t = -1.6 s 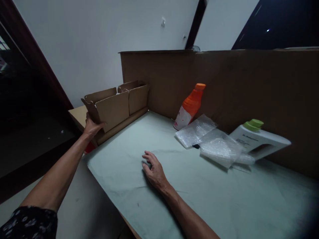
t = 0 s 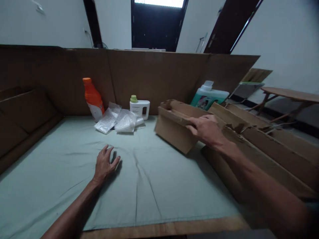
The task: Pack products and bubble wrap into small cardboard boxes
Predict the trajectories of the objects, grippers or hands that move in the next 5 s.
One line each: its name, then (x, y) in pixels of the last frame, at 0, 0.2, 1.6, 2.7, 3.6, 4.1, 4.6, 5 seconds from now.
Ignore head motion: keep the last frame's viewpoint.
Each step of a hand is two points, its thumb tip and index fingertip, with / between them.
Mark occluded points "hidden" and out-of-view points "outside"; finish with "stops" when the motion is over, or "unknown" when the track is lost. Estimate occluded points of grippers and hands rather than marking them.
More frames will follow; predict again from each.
small cardboard box with clear cracker packet: (178, 126) (146, 143) (151, 125) (142, 121) (138, 123) (136, 121) (130, 122) (130, 122)
long bubble wrap strip: (126, 121) (126, 121) (122, 122) (96, 149) (141, 192) (140, 181) (140, 181) (135, 193)
left hand: (117, 156)/(114, 148) (121, 166)/(117, 150) (120, 130)/(119, 127) (88, 163)/(86, 162) (114, 160)/(112, 150) (122, 137)/(119, 129) (114, 139)/(106, 131) (109, 211)/(124, 201)
right hand: (186, 128)/(185, 126) (170, 148)/(163, 149) (157, 140)/(160, 137) (152, 136)/(155, 133) (164, 208)/(146, 189) (146, 133)/(150, 129) (149, 141)/(150, 137) (143, 165)/(138, 160)

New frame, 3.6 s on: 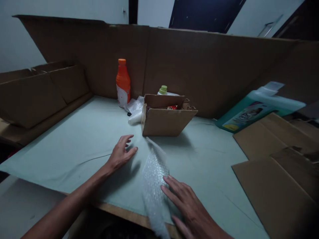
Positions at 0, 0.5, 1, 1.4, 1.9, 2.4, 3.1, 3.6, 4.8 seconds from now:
small cardboard box with clear cracker packet: (167, 117) (164, 114) (157, 114) stops
long bubble wrap strip: (155, 186) (155, 176) (155, 176) (148, 184) (149, 180) (151, 168) (154, 169) (151, 173) (155, 187)
left hand: (134, 147)/(134, 137) (144, 127)/(142, 119) (135, 127)/(130, 118) (123, 192)/(138, 188) (125, 224)/(142, 220) (138, 188)/(142, 171) (140, 187)/(143, 178) (142, 185)/(145, 173) (148, 180)/(148, 157)
right hand: (178, 212)/(164, 187) (171, 130)/(174, 127) (173, 139)/(174, 135) (161, 161)/(157, 154) (176, 206)/(168, 189) (158, 216)/(154, 201) (158, 203)/(154, 195) (157, 200)/(155, 187) (159, 187)/(156, 184)

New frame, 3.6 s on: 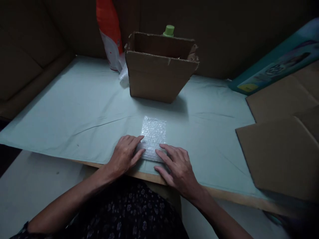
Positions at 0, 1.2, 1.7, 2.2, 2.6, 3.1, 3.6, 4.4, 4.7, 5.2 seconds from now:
small cardboard box with clear cracker packet: (160, 68) (160, 68) (165, 74) (163, 122) (163, 117) (165, 115) (162, 115) (125, 119) (81, 94) (60, 85)
long bubble wrap strip: (152, 139) (156, 151) (177, 148) (186, 114) (171, 126) (176, 124) (180, 123) (142, 130) (83, 107) (64, 96)
left hand: (142, 149)/(145, 139) (148, 145)/(147, 123) (141, 69)/(146, 72) (125, 134)/(137, 135) (128, 128)/(140, 129) (130, 126)/(143, 125) (124, 124)/(99, 96) (97, 124)/(94, 116) (60, 91)/(63, 85) (73, 125)/(42, 112)
right hand: (158, 161)/(156, 151) (160, 151)/(157, 148) (183, 146)/(182, 147) (206, 114)/(200, 113) (186, 120)/(184, 128) (184, 120)/(179, 125) (200, 141)/(199, 129) (155, 146)/(160, 125) (111, 147)/(102, 125) (99, 124)/(92, 105)

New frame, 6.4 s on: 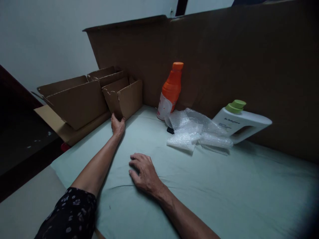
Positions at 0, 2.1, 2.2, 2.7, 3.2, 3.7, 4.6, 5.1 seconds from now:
bubble wrap sheet: (182, 141) (182, 141) (182, 141) (180, 145) (178, 149) (177, 153) outside outside
bubble wrap sheet with curled end: (188, 129) (188, 129) (188, 129) (188, 129) (188, 129) (188, 129) (187, 207) (180, 189)
left hand: (123, 118)/(114, 112) outside outside outside/(180, 222) outside/(184, 232) (180, 179)/(183, 166) outside/(172, 235) (170, 198)/(170, 195)

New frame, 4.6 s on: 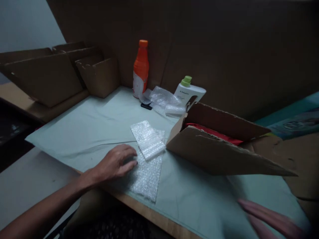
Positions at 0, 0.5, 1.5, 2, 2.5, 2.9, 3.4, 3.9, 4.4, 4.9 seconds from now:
bubble wrap sheet: (148, 174) (146, 173) (152, 169) (151, 110) (134, 112) (127, 113) (141, 139) (141, 144) (136, 150) (139, 142)
bubble wrap sheet with curled end: (148, 139) (147, 137) (132, 165) (125, 164) (113, 172) (113, 172) (113, 172) (119, 183) (118, 186) (130, 162)
left hand: (135, 160)/(139, 156) (141, 144)/(141, 142) (109, 185)/(114, 187) (105, 195)/(111, 186) (124, 152)/(129, 140) (119, 138)/(118, 107) (128, 150)/(130, 139) (129, 152)/(132, 139) (126, 161)/(134, 160) (128, 154)/(130, 140)

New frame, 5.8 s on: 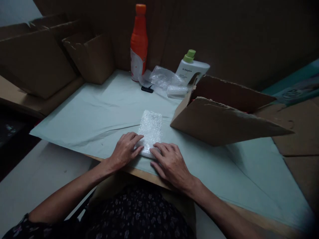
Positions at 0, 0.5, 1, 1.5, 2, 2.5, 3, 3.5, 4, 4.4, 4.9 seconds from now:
small cardboard box with red snack bag: (224, 113) (224, 113) (224, 113) (224, 113) (224, 113) (230, 120) (226, 119) (227, 115) (221, 115) (227, 115) (248, 135)
bubble wrap sheet: (150, 133) (153, 135) (146, 147) (160, 152) (195, 169) outside (208, 104) (200, 108) (200, 106) (200, 104) (212, 122)
bubble wrap sheet with curled end: (148, 142) (152, 141) (148, 149) (164, 156) (203, 171) outside (213, 103) (201, 108) (201, 106) (200, 104) (212, 122)
left hand: (141, 146)/(144, 138) (144, 141)/(147, 131) (150, 148)/(149, 142) (160, 153)/(156, 145) (195, 177)/(190, 155) (199, 121)/(211, 122) (198, 122)/(210, 122) (196, 120)/(208, 119) (194, 118)/(204, 118) (179, 121)/(180, 102) unknown
right hand: (153, 158)/(150, 152) (154, 156)/(152, 146) (154, 145)/(150, 141) (167, 155)/(161, 149) (197, 168)/(190, 155) outside (214, 101)/(221, 102) (195, 101)/(196, 100) (185, 104)/(186, 106) outside/(312, 138) (255, 152)/(257, 150)

